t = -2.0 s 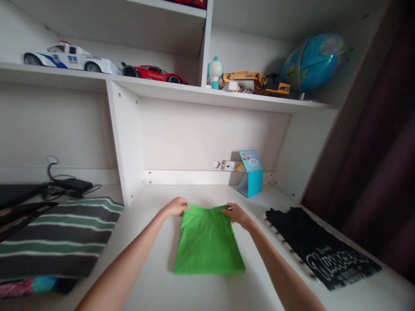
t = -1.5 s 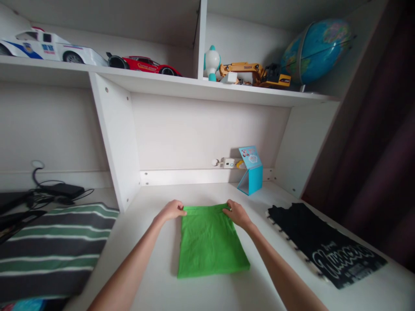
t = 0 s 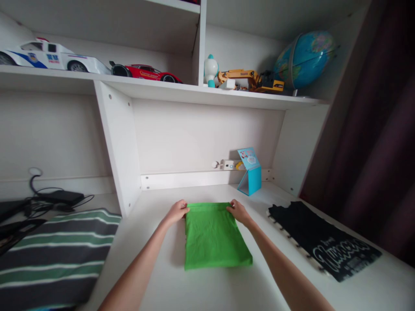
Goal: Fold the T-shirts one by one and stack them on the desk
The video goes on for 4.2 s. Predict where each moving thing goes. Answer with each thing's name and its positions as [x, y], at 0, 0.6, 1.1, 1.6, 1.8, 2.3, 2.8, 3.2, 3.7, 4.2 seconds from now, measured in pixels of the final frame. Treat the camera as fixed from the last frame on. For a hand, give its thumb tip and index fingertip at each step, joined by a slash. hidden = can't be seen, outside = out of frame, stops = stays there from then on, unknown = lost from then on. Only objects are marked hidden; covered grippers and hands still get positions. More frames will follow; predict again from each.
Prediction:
bright green T-shirt: [215, 236] [215, 236] [217, 240] [215, 242] [212, 255] [205, 262] [210, 262] [208, 261] [215, 259] [259, 275]
left hand: [190, 210]/[187, 210] [190, 209]/[190, 205] [181, 214]/[186, 210] [198, 236]/[206, 225] [194, 220]/[198, 211] [188, 222]/[189, 217] [187, 222]/[183, 221] [182, 222]/[177, 224] [191, 226]/[189, 224] [231, 261]/[234, 246]
right hand: [226, 208]/[228, 206] [227, 202]/[229, 202] [234, 270]/[225, 261] [233, 245]/[228, 234] [220, 269]/[220, 260] [219, 295]/[211, 259] [223, 215]/[225, 215] [222, 216]/[224, 214] [232, 234]/[234, 231] [277, 259]/[265, 237]

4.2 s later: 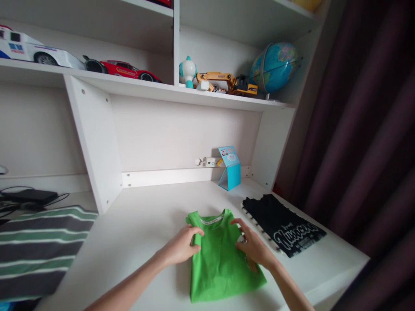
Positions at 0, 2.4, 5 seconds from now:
bright green T-shirt: [221, 257] [259, 217] [259, 217]
gray and green striped T-shirt: [40, 251] hidden [192, 234]
right hand: [240, 244]/[233, 227] [202, 241]/[199, 242] [283, 231]/[273, 218]

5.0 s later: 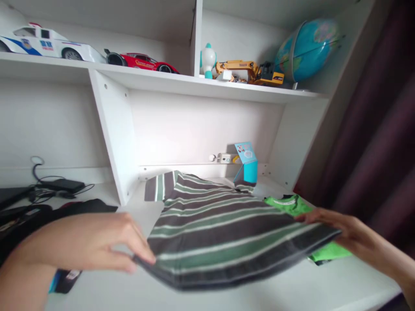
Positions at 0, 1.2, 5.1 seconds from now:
gray and green striped T-shirt: [220, 233] [205, 236] [224, 245]
left hand: [137, 263]/[155, 252] [180, 207]/[179, 198] [202, 209]/[199, 198]
right hand: [322, 237]/[306, 222] [240, 197]/[241, 195] [243, 207]/[243, 204]

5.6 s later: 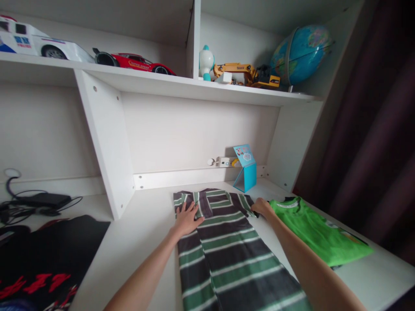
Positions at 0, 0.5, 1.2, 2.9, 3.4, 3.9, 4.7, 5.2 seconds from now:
gray and green striped T-shirt: [227, 252] [228, 251] [214, 259] [213, 264] [218, 273] [229, 279] [207, 239] [207, 238]
left hand: [204, 218]/[200, 206] [203, 213]/[205, 208] [195, 204]/[197, 203] [225, 211]/[218, 202] outside outside/[200, 299] [181, 212]/[178, 210] [180, 211]/[176, 211]
right hand: [251, 205]/[254, 204] [245, 192]/[247, 191] [227, 251]/[223, 235] unknown

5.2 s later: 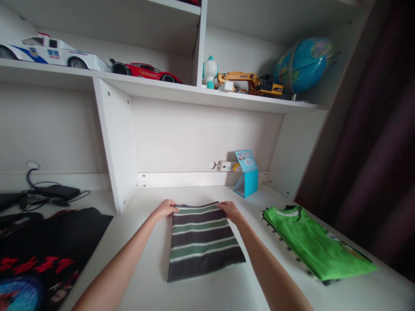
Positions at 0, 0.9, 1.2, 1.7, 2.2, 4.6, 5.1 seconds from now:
gray and green striped T-shirt: [203, 239] [209, 236] [211, 234] [228, 260] [234, 259] [317, 243] [317, 243]
black T-shirt with colorful print: [45, 259] [45, 259] [45, 259] [45, 259] [45, 259] [6, 282] [17, 272]
left hand: [179, 211]/[175, 211] [180, 219]/[185, 213] [226, 257]/[227, 255] [211, 244]/[206, 225] [204, 240]/[206, 233] [87, 223]/[94, 212] [90, 205]/[89, 211]
right hand: [217, 202]/[218, 201] [238, 239]/[230, 234] [241, 238]/[234, 234] [233, 268]/[231, 245] [268, 269]/[270, 269] [250, 248]/[245, 240] [263, 257]/[257, 249]

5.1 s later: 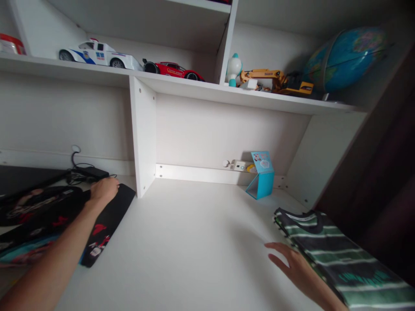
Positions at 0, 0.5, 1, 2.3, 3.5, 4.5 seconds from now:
black T-shirt with colorful print: [71, 226] [157, 239] [254, 253] [213, 246] [204, 234] [206, 241]
right hand: [271, 256]/[266, 247] [261, 245]/[256, 239] [279, 252]/[276, 242] [216, 198]/[216, 195] [225, 202]/[226, 196] [211, 212]/[215, 201]

